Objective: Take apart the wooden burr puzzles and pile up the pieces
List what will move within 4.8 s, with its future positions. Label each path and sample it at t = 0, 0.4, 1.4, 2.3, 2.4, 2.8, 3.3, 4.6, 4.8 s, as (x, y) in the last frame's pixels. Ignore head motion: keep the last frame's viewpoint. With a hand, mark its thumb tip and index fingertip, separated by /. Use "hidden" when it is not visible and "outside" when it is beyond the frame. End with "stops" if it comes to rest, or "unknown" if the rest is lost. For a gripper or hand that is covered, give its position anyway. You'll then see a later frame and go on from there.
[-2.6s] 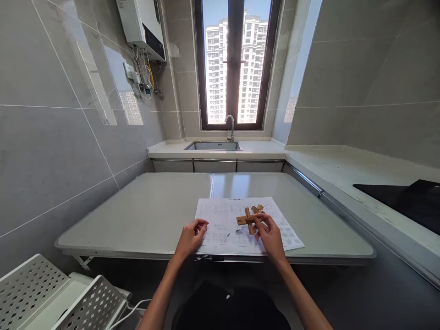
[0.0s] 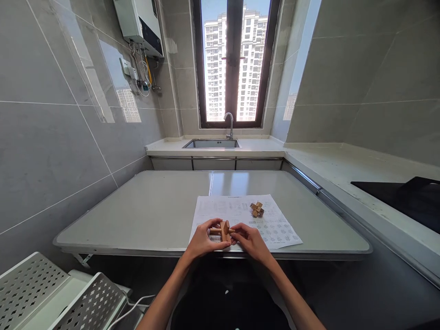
reddish notched wooden slat: (223, 230) (226, 218) (202, 212) stops
reddish notched wooden slat: (221, 231) (224, 231) (221, 231) (226, 228) (226, 226) (232, 229) (233, 238) (220, 224) (219, 231)
reddish notched wooden slat: (227, 231) (225, 234) (224, 231) (227, 227) (229, 227) (236, 230) (239, 240) (244, 227) (239, 225)
left hand: (228, 245)/(224, 222) (229, 229)/(223, 208) (209, 217)/(198, 207) (223, 223)/(223, 229) (225, 222)/(224, 231) (230, 225)/(229, 234) (231, 230)/(231, 240) (218, 221)/(215, 229) (219, 221)/(214, 235)
right hand: (232, 234)/(230, 233) (231, 234)/(230, 233) (230, 233)/(230, 232) (235, 228)/(232, 224) (236, 227)/(230, 222) (244, 231)/(233, 225) (247, 238)/(233, 226) (241, 223)/(241, 224) (236, 222)/(236, 224)

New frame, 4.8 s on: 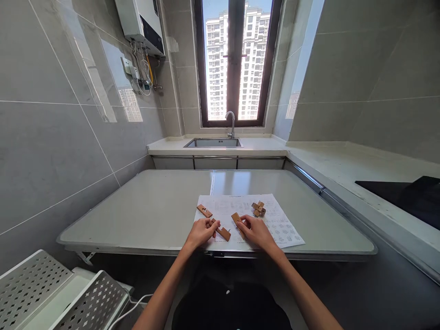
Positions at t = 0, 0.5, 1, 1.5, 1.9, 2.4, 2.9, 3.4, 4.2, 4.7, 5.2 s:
reddish notched wooden slat: (220, 230) (215, 229) (213, 230) (212, 231) (200, 225) (202, 217) stops
reddish notched wooden slat: (240, 225) (224, 225) (218, 224) (216, 228) (203, 220) (204, 212) stops
left hand: (220, 220)/(215, 234) (212, 221)/(205, 227) (210, 223)/(200, 223) (223, 233)/(216, 221) (208, 224)/(201, 212) (210, 215)/(202, 204) (193, 212)/(191, 208) (191, 218)/(191, 225) stops
right hand: (237, 221)/(238, 223) (223, 223)/(224, 223) (219, 221)/(218, 221) (226, 220)/(224, 217) (246, 224)/(245, 220) (250, 224)/(249, 225) (253, 221)/(251, 222) (254, 220)/(253, 221) (257, 220)/(255, 214) (256, 220)/(254, 212) (261, 220)/(256, 212)

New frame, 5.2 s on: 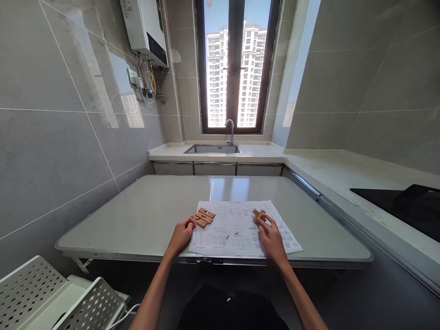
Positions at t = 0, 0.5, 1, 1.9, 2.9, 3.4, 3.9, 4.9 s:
tan notched wooden block: (259, 215) (259, 216) (259, 218) (228, 243) (232, 247) (233, 241) (233, 243) (201, 229)
tan notched wooden block: hidden hidden hidden hidden (231, 250) (231, 240) (230, 242) (235, 233)
tan notched wooden block: hidden hidden hidden hidden (231, 242) (235, 235) (233, 238) (240, 232)
left hand: (193, 224)/(195, 230) (193, 224)/(195, 230) (193, 223)/(196, 230) (231, 228)/(238, 233) (241, 268)/(242, 231) (243, 258)/(240, 230) (243, 260)/(239, 230) (206, 232)/(198, 221)
right hand: (261, 226)/(255, 218) (256, 228)/(252, 220) (257, 228)/(253, 226) (235, 262)/(230, 261) (235, 257)/(233, 270) (238, 247)/(235, 244) (237, 244)/(231, 238) (240, 233)/(237, 234)

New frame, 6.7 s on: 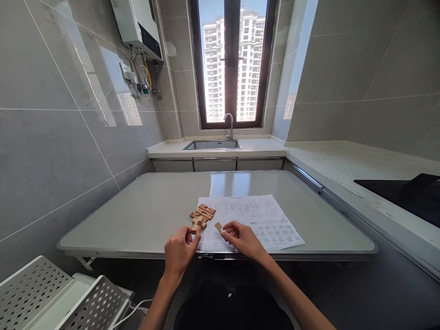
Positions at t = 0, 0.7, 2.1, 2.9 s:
tan notched wooden block: (222, 231) (201, 228) (200, 223) (200, 223)
left hand: (199, 230)/(192, 240) (198, 236)/(191, 247) (200, 228)/(188, 215) (198, 230)/(196, 227)
right hand: (222, 233)/(223, 232) (205, 233)/(204, 231) (252, 225)/(252, 224) (255, 226)/(255, 226)

